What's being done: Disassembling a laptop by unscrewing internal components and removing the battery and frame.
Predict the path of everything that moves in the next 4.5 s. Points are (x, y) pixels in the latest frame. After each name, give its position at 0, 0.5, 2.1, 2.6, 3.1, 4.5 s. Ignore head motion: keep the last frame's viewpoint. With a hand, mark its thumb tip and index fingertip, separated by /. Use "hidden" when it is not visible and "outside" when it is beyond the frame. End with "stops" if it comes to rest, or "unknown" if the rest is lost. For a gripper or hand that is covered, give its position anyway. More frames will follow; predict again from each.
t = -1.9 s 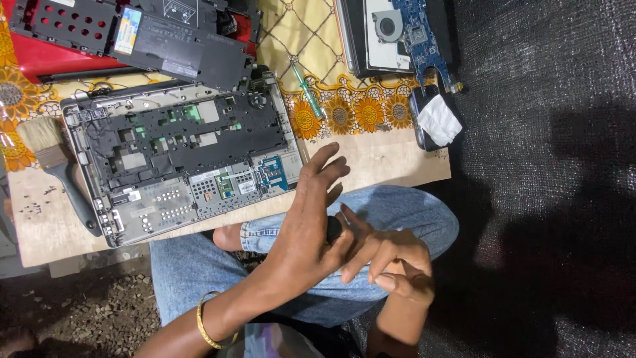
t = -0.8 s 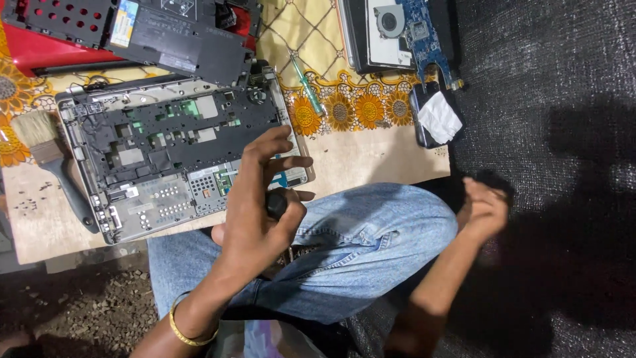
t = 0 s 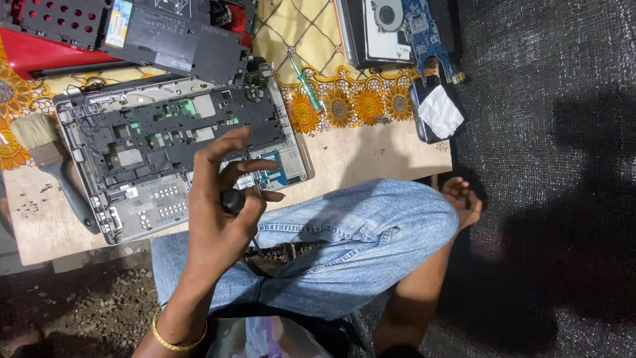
blue-handled screwdriver: (235, 204) (235, 207) hidden hidden (235, 318) (211, 292)
right hand: (473, 196)/(469, 193) (519, 209)/(509, 217) (368, 163)/(365, 171) (365, 160)/(362, 168) (363, 160)/(360, 166) (346, 280)/(341, 290)

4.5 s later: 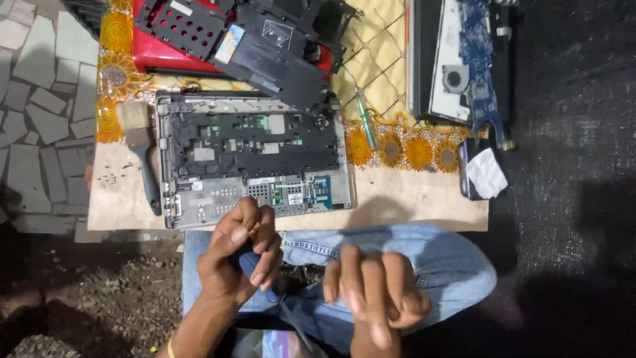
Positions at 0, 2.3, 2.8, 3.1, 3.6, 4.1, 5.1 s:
blue-handled screwdriver: (268, 290) (236, 290) (171, 265) (181, 269) (185, 271) (188, 273) (167, 267)
left hand: (251, 231)/(245, 237) (99, 357)/(130, 348) (22, 292)/(53, 272) (17, 312)/(64, 286) (24, 322)/(69, 293) (55, 334)/(73, 304) (19, 312)/(54, 275)
right hand: (406, 306)/(398, 316) (329, 228)/(321, 248) (343, 236)/(308, 243) (326, 238)/(312, 250) (328, 238)/(316, 252) (326, 235)/(316, 249) (394, 286)/(373, 286)

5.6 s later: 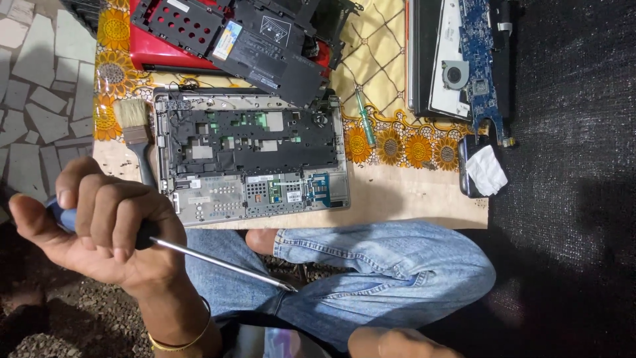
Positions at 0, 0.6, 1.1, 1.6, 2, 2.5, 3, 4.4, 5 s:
blue-handled screwdriver: (149, 239) (194, 192) (282, 159) (292, 152) (291, 150) (301, 158) (326, 164) (326, 155) (331, 154)
left hand: (18, 203)/(66, 207) (230, 176)/(231, 180) (319, 145)/(308, 152) (323, 139)/(315, 146) (322, 137)/(312, 146) (332, 151)/(322, 152) (349, 186)/(344, 163) (352, 165)/(358, 151) (355, 169)/(366, 147)

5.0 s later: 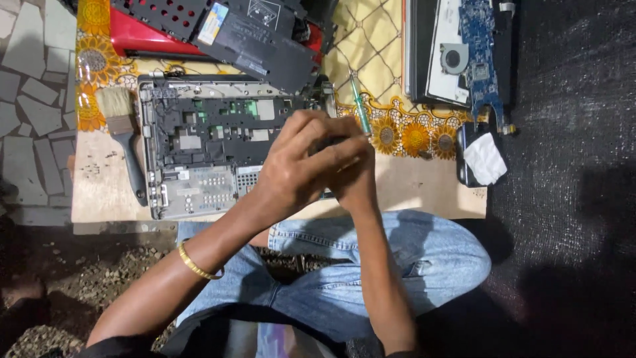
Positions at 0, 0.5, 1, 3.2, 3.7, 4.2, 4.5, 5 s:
blue-handled screwdriver: (323, 145) (322, 134) hidden (205, 269) (215, 274) (266, 264) (327, 230) (408, 241)
left hand: (347, 161)/(358, 138) (333, 142)/(346, 114) (344, 161)/(359, 134) (190, 215)/(202, 209) (225, 256)/(224, 244) (269, 280)/(275, 274) (263, 270)/(258, 284) (207, 221)/(208, 222)
right hand: (320, 165)/(326, 148) (318, 150)/(324, 138) (314, 162)/(321, 146) (296, 290)/(293, 323) (262, 252)/(248, 256) (285, 244)/(274, 239) (374, 206)/(360, 207) (438, 200)/(416, 196)

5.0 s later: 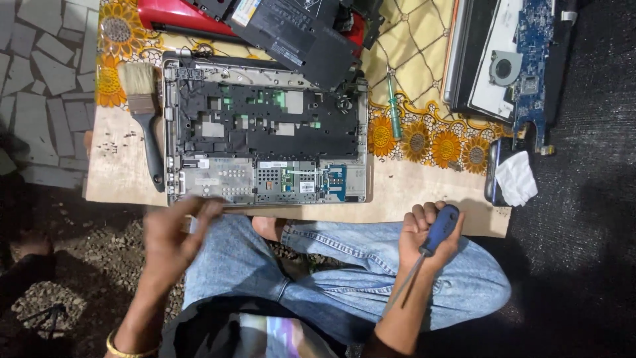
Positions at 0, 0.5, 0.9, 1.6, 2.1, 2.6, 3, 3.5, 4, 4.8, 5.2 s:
blue-handled screwdriver: (425, 252) (416, 250) (414, 248) (508, 240) (543, 104) (383, 86) (396, 84) (421, 81) (450, 41) (413, 89) (384, 80)
black laptop frame with battery: (268, 22) (268, 22) (268, 22) (268, 22) (268, 22) outside outside outside (50, 112) (72, 122) (80, 122)
left hand: (223, 210)/(223, 212) (166, 175)/(166, 164) (124, 171)/(120, 163) (132, 170)/(126, 163) (140, 168)/(137, 161) (138, 165)/(137, 157) (165, 156)/(151, 155) (178, 108)/(194, 57) (30, 149)/(36, 107) (61, 179)/(66, 157) (72, 182)/(80, 161)
right hand: (463, 214)/(440, 207) (456, 211)/(433, 207) (455, 208)/(431, 205) (527, 236)/(513, 220) (493, 88)/(499, 90) (348, 48)/(363, 56) (374, 26)/(406, 16) (395, 28)/outside outside (410, 115)/(418, 102) (376, 105)/(394, 90)

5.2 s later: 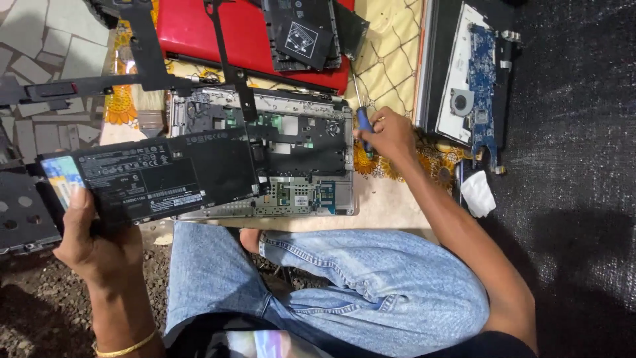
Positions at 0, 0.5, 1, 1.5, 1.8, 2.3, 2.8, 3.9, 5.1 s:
black laptop frame with battery: (89, 139) (207, 137) (459, 113) (337, 132) (327, 136) (330, 140) (302, 158) (278, 169) (283, 168)
paintbrush with grey handle: (151, 127) (151, 127) (151, 127) (148, 136) (157, 138) (126, 163) (305, 142) (457, 212) (385, 231)
left hand: (80, 194)/(86, 175) (242, 189)/(230, 174) (169, 203)/(154, 206) (160, 180)/(147, 180) (156, 179)/(146, 182) (46, 198)/(48, 200) (231, 209)/(228, 167) (330, 260)/(327, 219) (281, 280)/(277, 232)
right hand: (356, 132)/(370, 120) (362, 125)/(349, 121) (502, 217)/(466, 220) (426, 201)/(393, 206) (413, 202)/(384, 208) (412, 203)/(381, 209) (402, 211)/(366, 217) (391, 219)/(349, 217) (399, 215)/(352, 221)

